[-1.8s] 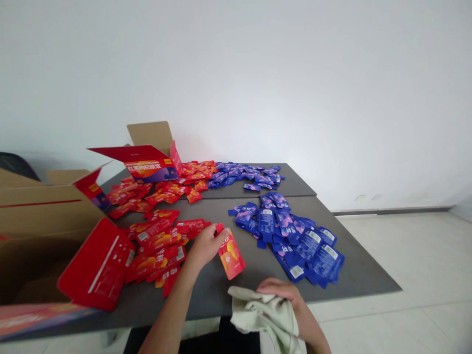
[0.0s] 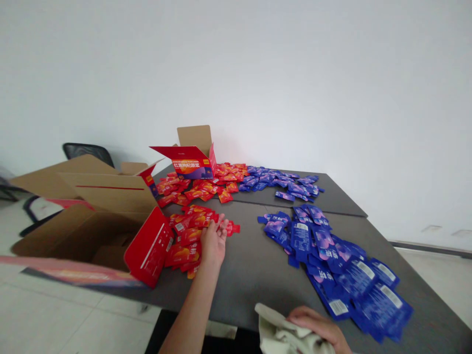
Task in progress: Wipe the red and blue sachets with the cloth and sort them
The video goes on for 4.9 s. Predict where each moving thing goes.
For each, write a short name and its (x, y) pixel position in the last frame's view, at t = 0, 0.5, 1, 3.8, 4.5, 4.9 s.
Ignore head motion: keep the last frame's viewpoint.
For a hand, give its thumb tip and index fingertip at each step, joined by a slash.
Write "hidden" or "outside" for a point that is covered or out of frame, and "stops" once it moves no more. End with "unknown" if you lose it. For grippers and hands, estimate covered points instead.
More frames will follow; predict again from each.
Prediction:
off-white cloth: (289, 334) (289, 335) (288, 336) (290, 336) (301, 352) outside
blue sachet: (285, 196) (285, 196) (285, 196) (269, 219) (240, 262) (253, 285)
left hand: (215, 220)/(215, 219) (234, 235)/(234, 233) (244, 251)/(248, 264) (261, 227)/(262, 228) (231, 274)/(231, 273) (236, 289)/(240, 287)

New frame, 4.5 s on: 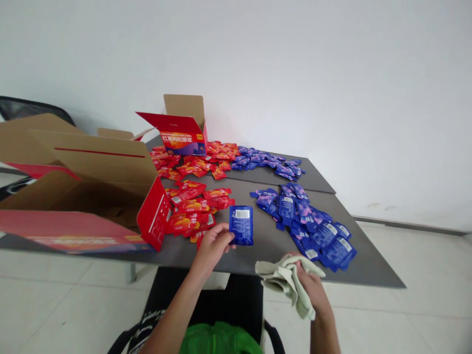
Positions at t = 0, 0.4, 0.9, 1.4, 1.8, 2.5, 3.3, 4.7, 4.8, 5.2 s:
off-white cloth: (288, 280) (248, 298) (262, 287) (253, 284) (254, 285) (261, 282) (279, 294) (237, 245) (240, 236) (236, 254)
blue sachet: (241, 225) (254, 241) (258, 249) (256, 250) (257, 248) (248, 243) (257, 236) (241, 247) (240, 248) (248, 229)
left hand: (237, 233)/(235, 234) (242, 243)/(243, 243) (244, 249)/(247, 247) (239, 259)/(241, 252) (244, 261)/(243, 270) (237, 251)/(229, 266) (258, 243)/(262, 227) (229, 278)/(239, 274) stops
right hand: (294, 262)/(285, 264) (248, 279)/(252, 247) (267, 253)/(269, 247) (264, 246)/(276, 271) (270, 248)/(276, 273) (261, 249)/(274, 270) (277, 260)/(286, 280) (244, 249)/(235, 238) (249, 239)/(240, 229) (245, 250)/(234, 240)

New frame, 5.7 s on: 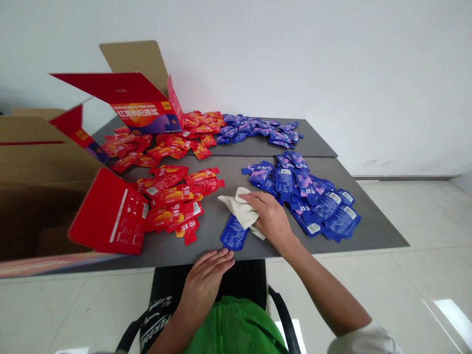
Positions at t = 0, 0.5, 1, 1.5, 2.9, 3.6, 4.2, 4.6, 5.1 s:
off-white cloth: (243, 208) (241, 208) (235, 222) (228, 240) (240, 206) (237, 219) (236, 221) (238, 202) (233, 213)
blue sachet: (235, 232) (235, 231) (231, 238) (240, 214) (233, 230) (231, 236) (229, 237) (233, 228) (232, 234)
right hand: (247, 212)/(236, 200) (250, 211)/(238, 201) (244, 224)/(230, 215) (237, 241)/(222, 231) (247, 210)/(237, 200) (243, 222)/(230, 211) (242, 225)/(229, 213) (244, 208)/(233, 199) (241, 216)/(229, 206)

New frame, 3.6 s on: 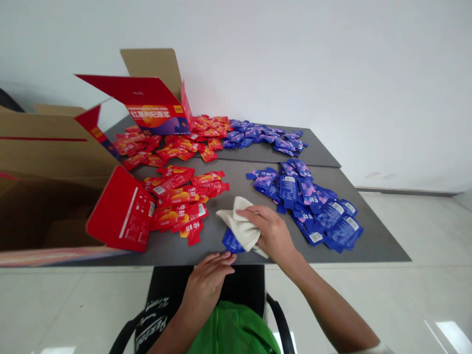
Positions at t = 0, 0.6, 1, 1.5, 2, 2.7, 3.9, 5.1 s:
off-white cloth: (241, 223) (239, 225) (242, 207) (237, 217) (233, 235) (237, 216) (285, 241) (285, 238)
blue sachet: (234, 240) (232, 241) (236, 232) (235, 237) (246, 214) (235, 236) (241, 223) (235, 243)
left hand: (227, 267)/(235, 272) (225, 267)/(236, 273) (224, 267)/(234, 274) (224, 267)/(234, 274) (223, 267)/(234, 275) (223, 267)/(233, 276) (248, 218)/(247, 211) (233, 268)/(238, 274)
right hand: (246, 226)/(235, 215) (245, 229)/(233, 217) (248, 213)/(238, 203) (244, 220)/(233, 210) (237, 241)/(226, 229) (245, 220)/(234, 210) (289, 236)/(286, 225) (287, 234)/(288, 223)

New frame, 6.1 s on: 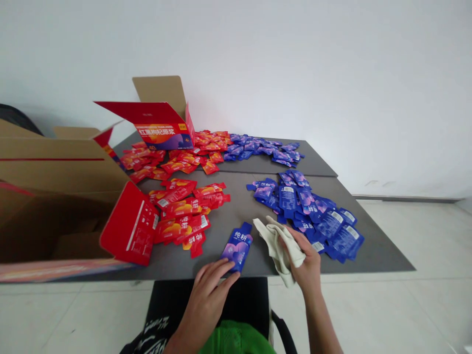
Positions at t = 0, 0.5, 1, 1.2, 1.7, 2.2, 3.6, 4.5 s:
off-white cloth: (280, 247) (239, 237) (235, 249) (248, 225) (244, 224) (242, 229) (233, 260) (240, 238)
blue sachet: (237, 250) (231, 259) (232, 267) (234, 252) (234, 252) (232, 253) (243, 232) (232, 257)
left hand: (226, 281)/(240, 274) (225, 279)/(235, 271) (224, 281)/(234, 273) (223, 281)/(235, 270) (223, 280)/(235, 269) (223, 280)/(234, 270) (223, 279)/(230, 280) (223, 279)/(233, 274)
right hand: (282, 241)/(281, 229) (246, 241)/(233, 231) (243, 250)/(230, 240) (253, 230)/(243, 218) (252, 229)/(240, 218) (249, 236)/(238, 226) (242, 261)/(228, 248) (248, 242)/(236, 230)

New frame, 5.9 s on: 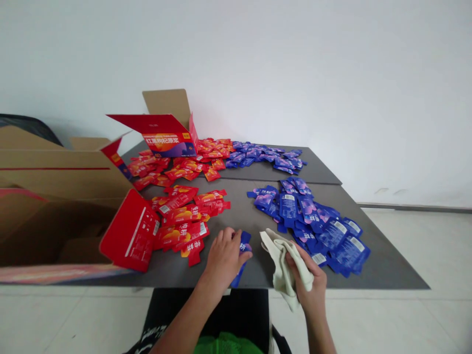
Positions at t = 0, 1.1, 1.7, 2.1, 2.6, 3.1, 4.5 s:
off-white cloth: (285, 265) (289, 303) (300, 303) (294, 300) (292, 297) (291, 296) hidden
blue sachet: (242, 255) (276, 215) (289, 188) (300, 189) (325, 193) stops
left hand: (248, 251)/(242, 232) (301, 201)/(293, 211) (297, 182)/(291, 179) (295, 194)/(281, 184) (294, 204)/(296, 196) (291, 212)/(295, 209) unknown
right hand: (287, 258)/(288, 245) (292, 298)/(279, 278) (299, 307)/(283, 285) (294, 306)/(282, 285) (292, 297)/(277, 284) (293, 297)/(278, 284) unknown

